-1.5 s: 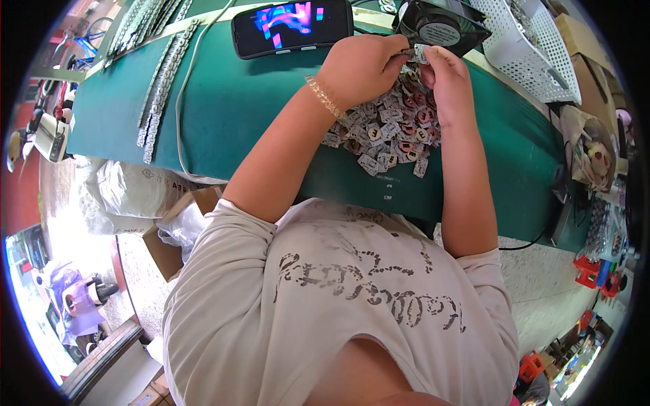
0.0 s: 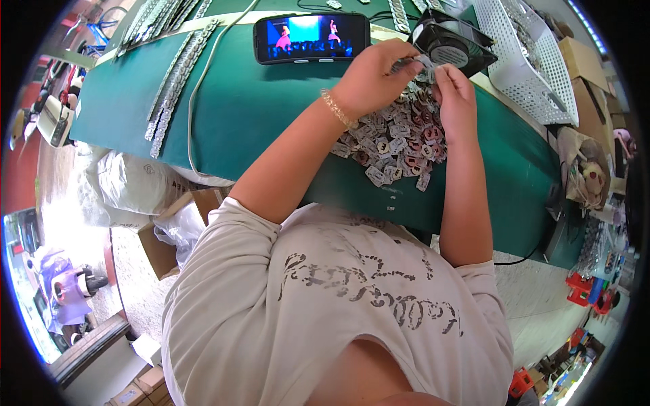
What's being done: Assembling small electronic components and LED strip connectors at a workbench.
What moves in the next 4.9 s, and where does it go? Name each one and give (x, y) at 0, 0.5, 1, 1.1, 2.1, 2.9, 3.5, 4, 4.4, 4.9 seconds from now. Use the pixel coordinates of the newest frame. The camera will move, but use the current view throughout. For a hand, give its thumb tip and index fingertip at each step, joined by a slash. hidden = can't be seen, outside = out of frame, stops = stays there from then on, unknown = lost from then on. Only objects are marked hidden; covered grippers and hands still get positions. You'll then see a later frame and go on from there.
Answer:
short white circuit board strip: (418, 66) (417, 64) (422, 78) (421, 78) (424, 80) (422, 81) (424, 80) (424, 80) (413, 63) (427, 71)
left hand: (419, 67)/(417, 55) (420, 70)/(413, 67) (421, 85)/(417, 79) (420, 87)/(416, 79) (424, 85)/(420, 91) (422, 82)/(417, 93) (422, 81)/(418, 92) (422, 81)/(417, 91) (417, 73)/(413, 65) (421, 78)/(416, 69)
right hand: (438, 68)/(434, 79) (455, 66)/(447, 74) (440, 72)/(438, 80) (434, 75)/(435, 85) (442, 73)/(438, 88) (440, 72)/(435, 86) (442, 74)/(434, 74) (437, 76)/(432, 79) (439, 67)/(437, 73) (438, 67)/(431, 74)

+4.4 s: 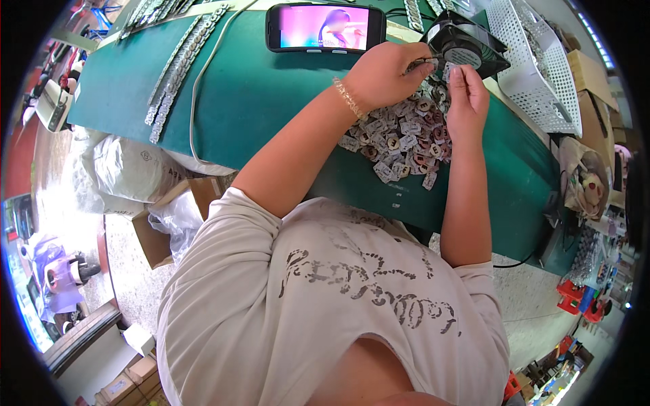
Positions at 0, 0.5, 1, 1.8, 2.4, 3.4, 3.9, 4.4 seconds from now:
short white circuit board strip: (427, 62) (440, 71) (441, 71) (436, 68) (440, 74) stops
left hand: (431, 72)/(426, 64) (433, 77)/(428, 68) (433, 77)/(429, 68) (430, 74)/(424, 66) (443, 77)/(441, 77) (442, 80)/(437, 79) (440, 85)/(434, 86) (441, 75)/(438, 80)

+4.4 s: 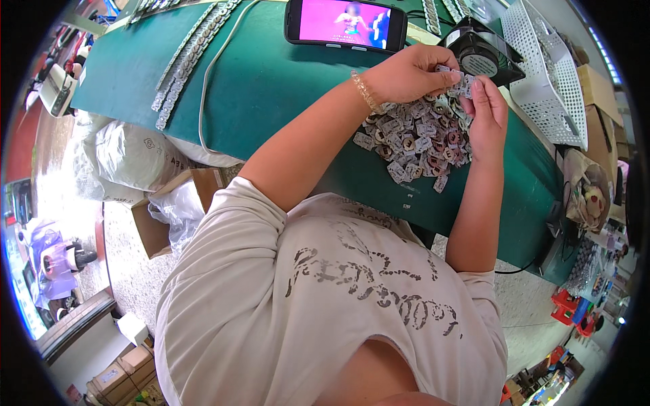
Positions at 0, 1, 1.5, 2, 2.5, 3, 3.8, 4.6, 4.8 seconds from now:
short white circuit board strip: (460, 82) (459, 76) (455, 72) (459, 73) (454, 77) (446, 81) (453, 82) (464, 75) (471, 81)
left hand: (460, 80)/(456, 85) (455, 79)/(452, 71) (450, 74)/(446, 66) (453, 75)/(448, 69) (445, 78)/(444, 70) (447, 80)/(450, 80) (448, 82)/(446, 83) (471, 79)/(459, 73) (464, 77)/(456, 80)
right hand: (474, 78)/(465, 80) (470, 72)/(459, 72) (464, 69)/(457, 77) (468, 73)/(460, 82) (458, 72)/(456, 90) (454, 80)/(446, 88) (459, 82)/(458, 96) (474, 76)/(462, 79) (478, 80)/(469, 83)

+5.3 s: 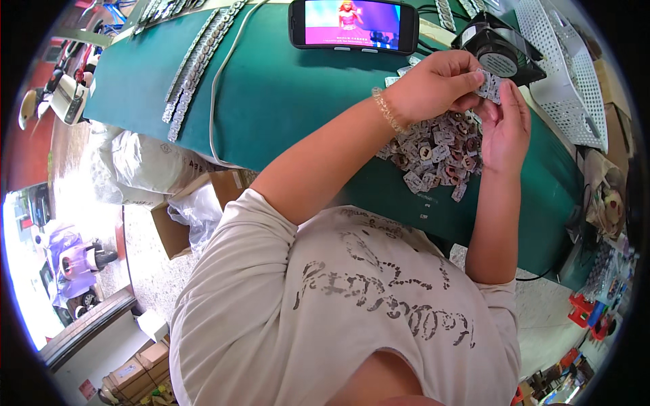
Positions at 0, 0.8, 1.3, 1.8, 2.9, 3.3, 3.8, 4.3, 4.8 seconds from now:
short white circuit board strip: (489, 86) (483, 81) (478, 82) (476, 81) (471, 80) (472, 80) (475, 84) (509, 90) (501, 88)
left hand: (483, 78)/(481, 90) (471, 81)/(468, 73) (471, 86)/(466, 76) (468, 84)/(461, 77) (474, 80)/(475, 77) (478, 76)/(474, 74) (479, 94)/(473, 77) outside (208, 2)/outside
right hand: (504, 84)/(492, 85) (495, 78)/(485, 81) (490, 77)/(485, 93) (486, 76)/(482, 90) (478, 79)/(470, 90) (498, 80)/(488, 96) (481, 86)/(470, 88) (522, 90)/(509, 83) (515, 89)/(501, 86)

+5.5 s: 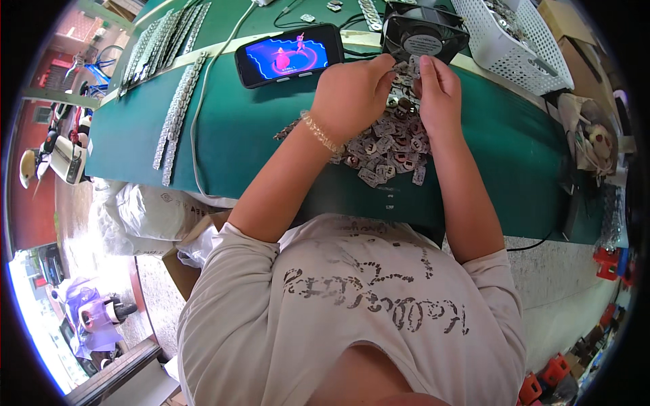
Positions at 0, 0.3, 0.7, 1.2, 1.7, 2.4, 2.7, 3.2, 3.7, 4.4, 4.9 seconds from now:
long white circuit board strip: (292, 128) (294, 127) (295, 127) (293, 132) (284, 137) (290, 131) (277, 138) (279, 131) hidden hidden hidden
left hand: (390, 78)/(388, 66) (393, 78)/(391, 67) (389, 78)/(387, 67) (385, 81)/(387, 69) (384, 80)/(385, 71) (397, 108)/(401, 100) (405, 106)/(417, 86) (392, 101)/(399, 84) (388, 122)/(415, 106) (372, 93)/(388, 79) (343, 78)/(351, 62)
right hand: (421, 57)/(413, 72) (420, 57)/(415, 72) (416, 58)/(421, 82) (414, 59)/(416, 81) (413, 68)/(420, 79) (418, 47)/(414, 71) (366, 382)/(370, 390) outside (360, 244)/(369, 244) (361, 204)/(360, 201) (367, 235)/(367, 233)

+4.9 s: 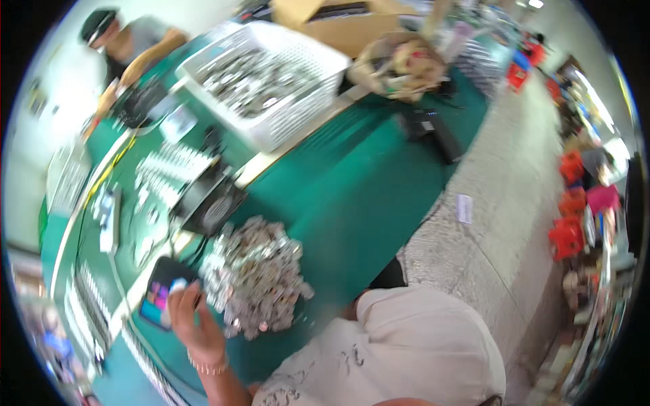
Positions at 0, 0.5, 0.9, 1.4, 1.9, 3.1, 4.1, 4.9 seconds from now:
long white circuit board strip: hidden (192, 322) (188, 309) (195, 304) (201, 337) (207, 327) (214, 331) (214, 332)
left hand: (201, 300)/(194, 286) (237, 288)/(237, 274) (226, 272)/(222, 256) (237, 263)/(234, 258) (235, 285)/(232, 285) (246, 288)/(240, 282) (231, 270)/(226, 269) (229, 268)/(223, 266)
right hand: (339, 309)/(338, 307) (299, 295)/(298, 295) (321, 381)/(322, 377) (255, 239)/(256, 238) (243, 263)/(245, 262) (250, 262)/(256, 260) (236, 241)/(246, 249) (234, 243)/(245, 252)

